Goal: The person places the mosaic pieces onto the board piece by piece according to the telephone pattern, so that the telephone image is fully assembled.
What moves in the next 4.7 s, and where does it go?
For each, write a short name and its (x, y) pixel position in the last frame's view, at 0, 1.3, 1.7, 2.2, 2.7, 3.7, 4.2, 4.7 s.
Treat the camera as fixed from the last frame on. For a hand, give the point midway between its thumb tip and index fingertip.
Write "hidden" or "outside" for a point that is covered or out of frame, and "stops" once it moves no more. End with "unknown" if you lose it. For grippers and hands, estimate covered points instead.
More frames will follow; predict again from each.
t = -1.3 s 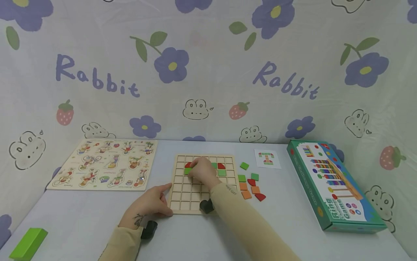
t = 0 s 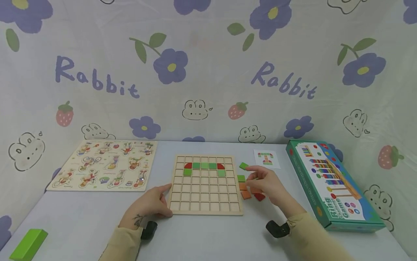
orange square tile: hidden (256, 191) (249, 179) (217, 166) (207, 172) stops
right hand: (246, 172) (257, 186) (250, 176) (221, 162) (210, 166) (211, 170) (214, 161) (241, 172)

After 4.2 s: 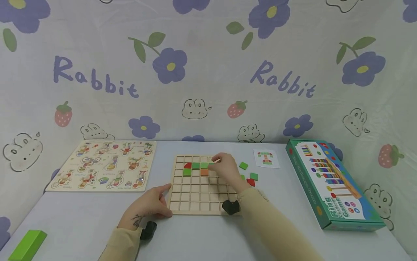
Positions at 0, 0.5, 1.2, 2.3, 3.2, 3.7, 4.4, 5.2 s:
orange square tile: (245, 194) (245, 194) (246, 194) (244, 187) (207, 177) (206, 179) stops
right hand: (213, 161) (241, 172) (248, 188) (245, 183) (212, 174) (211, 175) (210, 176) (239, 173)

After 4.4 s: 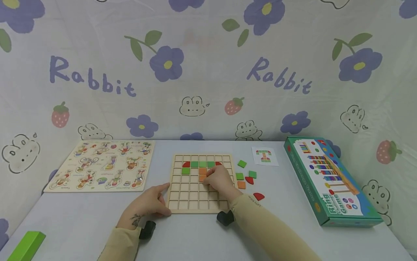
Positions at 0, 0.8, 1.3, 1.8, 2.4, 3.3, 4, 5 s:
orange square tile: (242, 185) (241, 185) (241, 185) (241, 185) (236, 175) (205, 184) stops
right hand: (209, 174) (237, 171) (245, 179) (244, 181) (238, 173) (210, 179) (208, 181) (226, 175)

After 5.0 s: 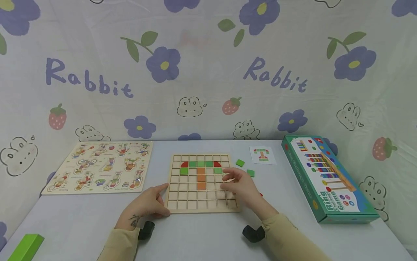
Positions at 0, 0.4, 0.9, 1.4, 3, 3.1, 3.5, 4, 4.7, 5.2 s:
red quarter-circle tile: (261, 194) (259, 194) (256, 195) (256, 194) (210, 185) stops
right hand: (224, 174) (249, 181) (256, 186) (254, 190) (214, 179) (214, 179) (214, 181) (216, 180) (246, 172) (248, 175)

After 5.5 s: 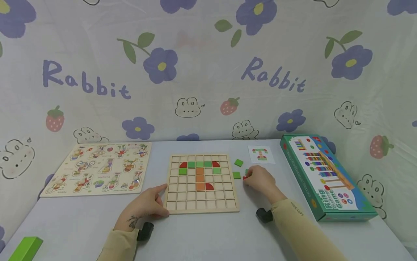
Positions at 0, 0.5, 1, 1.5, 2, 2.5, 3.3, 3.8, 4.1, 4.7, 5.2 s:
red quarter-circle tile: (245, 178) (246, 179) (223, 176) (193, 179) (190, 186) stops
right hand: (247, 177) (246, 177) (224, 168) (198, 174) (197, 180) (197, 181) (202, 168) (235, 161) (248, 164) (251, 167) (250, 170)

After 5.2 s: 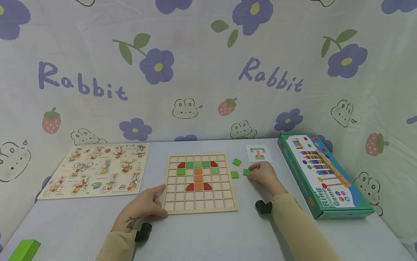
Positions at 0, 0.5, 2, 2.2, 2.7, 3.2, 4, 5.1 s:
green square tile: (247, 172) (235, 172) (209, 194) stops
green square tile: (235, 175) (235, 175) (235, 175) (235, 175) (235, 175) (235, 175) (235, 176) (205, 176)
right hand: (249, 170) (238, 169) (214, 189) (214, 188) (229, 165) (237, 169) (238, 172) (209, 173)

